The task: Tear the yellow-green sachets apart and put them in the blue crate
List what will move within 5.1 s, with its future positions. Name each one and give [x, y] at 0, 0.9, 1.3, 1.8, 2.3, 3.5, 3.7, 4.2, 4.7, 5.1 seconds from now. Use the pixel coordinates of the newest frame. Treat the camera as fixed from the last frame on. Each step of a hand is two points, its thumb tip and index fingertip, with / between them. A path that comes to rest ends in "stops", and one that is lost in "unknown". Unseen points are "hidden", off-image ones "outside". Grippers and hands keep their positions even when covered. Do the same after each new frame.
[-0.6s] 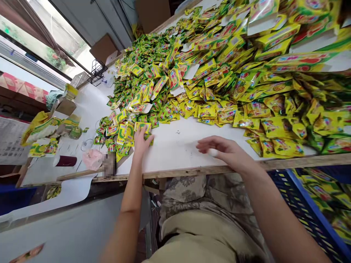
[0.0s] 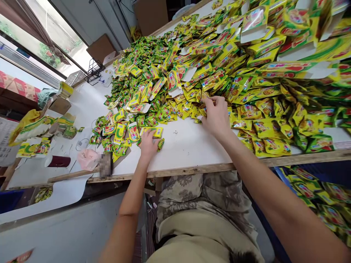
flat yellow-green carton: [152, 132] [162, 132] stops
small bunch of yellow-green sachets: [160, 144] [177, 147] [180, 148] [176, 150] [184, 148] [185, 158] stops
black smartphone: [106, 164] [106, 164] [106, 164] [106, 164] [106, 164] [107, 161] [102, 164] stops
left hand: [160, 139]/[158, 131] [179, 147]/[175, 147] [183, 149]/[179, 146] [181, 149]/[176, 145] [183, 148]/[182, 140] [114, 165]/[106, 160] [106, 163]/[105, 159] [96, 162]/[96, 156] [95, 166]/[94, 160] [94, 165]/[95, 159]
right hand: [205, 115]/[201, 104] [184, 145]/[184, 146] [187, 147]/[188, 147] [217, 119]/[211, 113] [188, 147]/[191, 148] [185, 160]/[180, 153] stops

